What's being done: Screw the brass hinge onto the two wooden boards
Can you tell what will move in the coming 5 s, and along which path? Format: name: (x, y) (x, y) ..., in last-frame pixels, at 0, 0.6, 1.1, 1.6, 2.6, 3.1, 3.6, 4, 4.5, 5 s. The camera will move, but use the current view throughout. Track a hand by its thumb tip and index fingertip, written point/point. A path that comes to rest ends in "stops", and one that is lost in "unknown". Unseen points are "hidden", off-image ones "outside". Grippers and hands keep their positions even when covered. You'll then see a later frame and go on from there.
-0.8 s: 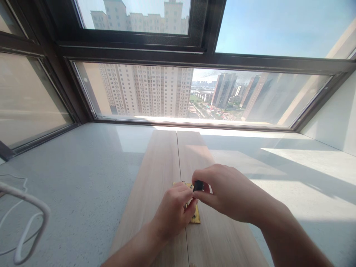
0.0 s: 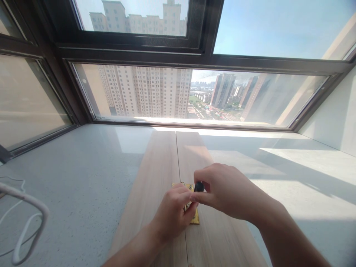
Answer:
right hand: (195, 195)/(207, 195) (196, 197)/(202, 197) (194, 194)/(202, 196) (194, 194)/(203, 197) (198, 194)/(202, 198) (195, 193)/(201, 197) (195, 195)/(204, 198) (199, 195)/(193, 197) (201, 196)/(197, 192) (194, 192)/(200, 194)

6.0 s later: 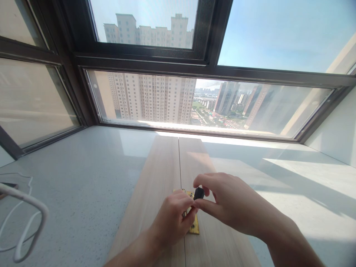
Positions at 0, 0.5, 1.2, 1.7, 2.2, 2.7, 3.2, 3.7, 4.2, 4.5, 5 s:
right hand: (198, 198)/(203, 200) (202, 200)/(206, 207) (199, 199)/(201, 202) (201, 201)/(201, 205) (201, 203)/(202, 208) (201, 201)/(203, 207) (202, 204)/(204, 209) (199, 205)/(205, 207) (198, 206)/(203, 208) (200, 204)/(205, 208) (197, 200)/(205, 204)

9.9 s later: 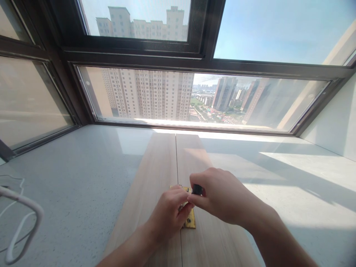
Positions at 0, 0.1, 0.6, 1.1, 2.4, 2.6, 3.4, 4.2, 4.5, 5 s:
left hand: (191, 202)/(188, 211) (190, 201)/(188, 211) (190, 201)/(186, 211) (190, 202)/(190, 211) (192, 202)/(190, 213) (192, 202)/(189, 212) (193, 202)/(192, 210) (193, 201)/(194, 208) (194, 202)/(198, 205) (194, 200)/(195, 211)
right hand: (194, 196)/(203, 198) (194, 197)/(200, 198) (194, 198)/(198, 198) (194, 197)/(199, 198) (193, 198)/(200, 198) (194, 197)/(199, 200) (188, 193)/(203, 196) (175, 185)/(178, 186) (181, 177)/(190, 189) (180, 184)/(195, 198)

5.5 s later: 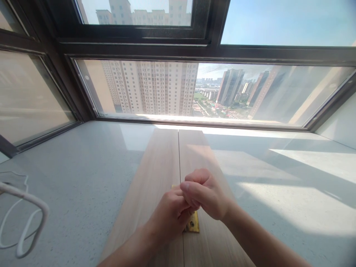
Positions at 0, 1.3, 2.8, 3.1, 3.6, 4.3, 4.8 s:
black-handled screwdriver: hidden (192, 204) (228, 207) (225, 210) (214, 199) (205, 185) (209, 189)
left hand: (195, 201)/(196, 214) (147, 199)/(151, 174) (145, 189)/(152, 178) (146, 190)/(151, 178) (145, 190)/(151, 178) (146, 191)/(151, 178) (151, 191)/(155, 185)
right hand: (182, 187)/(200, 201) (209, 193)/(211, 203) (224, 210)/(240, 218) (223, 210)/(239, 217) (211, 199)/(228, 208) (195, 192)/(204, 199) (201, 193)/(204, 198)

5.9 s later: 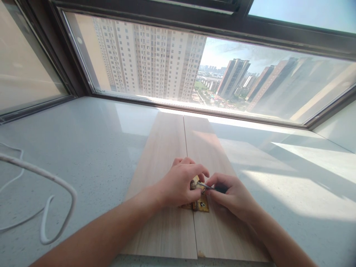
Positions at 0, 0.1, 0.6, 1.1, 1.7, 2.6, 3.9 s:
black-handled screwdriver: (216, 188) (215, 188) (217, 189) (216, 191) (233, 180) (217, 174) (219, 175)
small metal screw: (204, 191) (204, 191) hidden hidden hidden (206, 189) (213, 193)
left hand: (201, 190)/(208, 181) (202, 190)/(210, 181) (206, 191)/(213, 181) (206, 193)/(215, 179) (201, 191)/(217, 178) (202, 191)/(206, 185) (212, 184)/(210, 185)
right hand: (206, 189)/(207, 191) (204, 190)/(206, 190) (207, 191)/(208, 195) (207, 191)/(214, 193) (230, 177)/(226, 176) (210, 179)/(213, 184) (215, 179)/(225, 183)

